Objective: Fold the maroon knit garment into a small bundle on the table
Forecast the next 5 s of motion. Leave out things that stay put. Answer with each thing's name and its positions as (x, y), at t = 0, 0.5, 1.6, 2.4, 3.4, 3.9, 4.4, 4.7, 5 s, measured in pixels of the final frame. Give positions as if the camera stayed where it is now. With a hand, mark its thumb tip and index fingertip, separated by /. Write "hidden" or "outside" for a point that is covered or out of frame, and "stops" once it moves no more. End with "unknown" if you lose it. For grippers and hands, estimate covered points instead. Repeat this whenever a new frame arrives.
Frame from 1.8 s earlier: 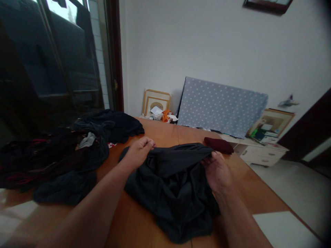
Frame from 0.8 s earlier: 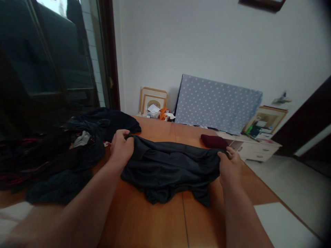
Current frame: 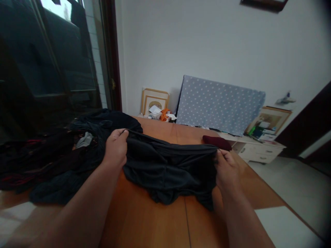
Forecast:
dark gray shirt: (171, 169) (172, 175) (172, 193) (176, 194) (173, 194) (176, 193) (179, 191) (176, 188) (181, 180)
left hand: (129, 131)/(129, 130) (130, 130)/(127, 129) (160, 153)/(161, 156) (169, 175)/(166, 179) (158, 141)/(158, 146) (156, 142)/(154, 151) (154, 148)/(151, 148) (161, 156)/(159, 158) (158, 154)/(156, 151)
right hand: (218, 151)/(216, 152) (221, 156)/(212, 165) (212, 162)/(203, 163) (210, 156)/(206, 155) (201, 157)/(199, 157) (208, 155)/(206, 155) (221, 154)/(221, 152) (170, 193)/(168, 168) (177, 173)/(174, 167)

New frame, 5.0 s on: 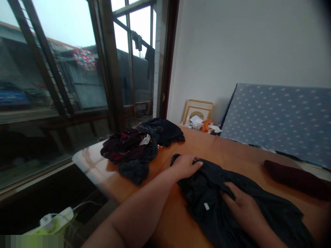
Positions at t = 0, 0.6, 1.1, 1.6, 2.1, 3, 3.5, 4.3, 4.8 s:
dark gray shirt: (228, 203) (215, 188) (212, 184) (212, 184) (212, 184) (216, 200) (220, 215) (223, 239) (211, 247)
small gray-blue garment: (134, 170) (134, 170) (131, 173) (113, 166) (111, 169) stops
left hand: (202, 164)/(199, 161) (176, 142)/(169, 133) (136, 158)/(138, 145) (126, 165)/(134, 149) (148, 183)/(147, 171) (143, 184)/(144, 181) (141, 181)/(143, 181) outside/(190, 239) (142, 226)/(146, 224)

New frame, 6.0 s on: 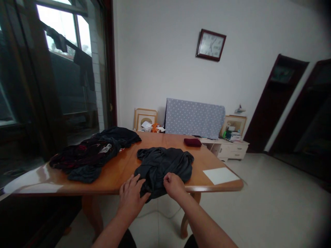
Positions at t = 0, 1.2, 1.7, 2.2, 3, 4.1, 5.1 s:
dark gray shirt: (163, 167) (150, 173) (152, 173) (149, 175) (152, 175) (158, 177) (166, 178)
right hand: (167, 182)/(164, 183) (183, 172)/(182, 173) (188, 173)/(188, 176) (190, 168)/(190, 167) (168, 178)/(169, 182) (191, 168)/(192, 167) (217, 170)/(215, 170)

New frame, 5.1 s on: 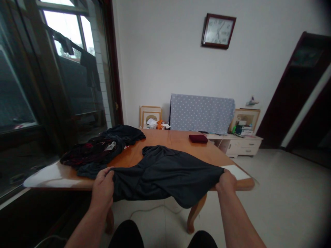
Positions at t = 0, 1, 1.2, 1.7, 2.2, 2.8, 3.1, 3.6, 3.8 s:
dark gray shirt: (168, 175) (158, 176) (159, 178) (157, 179) (157, 173) (153, 181) (153, 182) (152, 184) (152, 191)
left hand: (115, 171)/(113, 167) (150, 176)/(150, 175) (141, 177)/(141, 173) (144, 177)/(144, 172) (152, 180)/(151, 175) (132, 174)/(131, 169) (133, 176)/(131, 168) unknown
right hand: (223, 168)/(221, 167) (168, 175)/(166, 178) (178, 171)/(177, 163) (172, 169)/(169, 167) (159, 188)/(155, 185) (174, 179)/(172, 182) (171, 176)/(171, 164) (160, 171)/(157, 172) (154, 174)/(151, 169)

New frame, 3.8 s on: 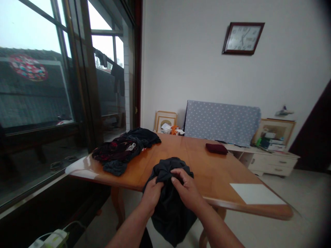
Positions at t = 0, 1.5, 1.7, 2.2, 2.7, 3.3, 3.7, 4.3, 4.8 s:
dark gray shirt: (172, 196) (180, 182) (177, 174) (178, 181) (179, 183) (188, 181) (188, 183) stops
left hand: (165, 183)/(165, 177) (137, 155)/(144, 150) (138, 139)/(146, 134) unknown
right hand: (175, 179)/(171, 173) (249, 177)/(252, 174) (257, 176)/(262, 172) (250, 179)/(253, 177) (183, 183)/(183, 171) (175, 190)/(168, 185) (172, 193)/(169, 193) (168, 195)/(165, 194) (169, 183)/(166, 175)

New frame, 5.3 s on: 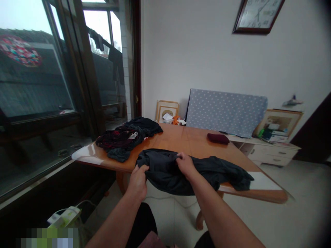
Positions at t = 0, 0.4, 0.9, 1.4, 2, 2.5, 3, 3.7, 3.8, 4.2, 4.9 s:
dark gray shirt: (184, 172) (183, 166) (191, 163) (185, 165) (179, 168) (182, 167) (182, 168) (183, 168) (184, 164) (186, 160) (188, 173)
left hand: (150, 167)/(150, 162) (148, 159)/(147, 153) (159, 148)/(151, 142) (161, 143)/(162, 146) (131, 149)/(131, 152) (149, 153)/(150, 152) (144, 147)/(142, 141) (161, 148)/(162, 148) (159, 139)/(158, 141) (158, 125)/(155, 129) (184, 151)/(186, 146)
right hand: (178, 160)/(176, 158) (216, 141)/(217, 141) (226, 134)/(226, 135) (194, 150)/(193, 147) (195, 170)/(194, 170) (201, 174)/(201, 174) (209, 168)/(206, 166) (212, 155)/(210, 155) (216, 149)/(213, 149) (225, 138)/(225, 142) (194, 140)/(188, 142)

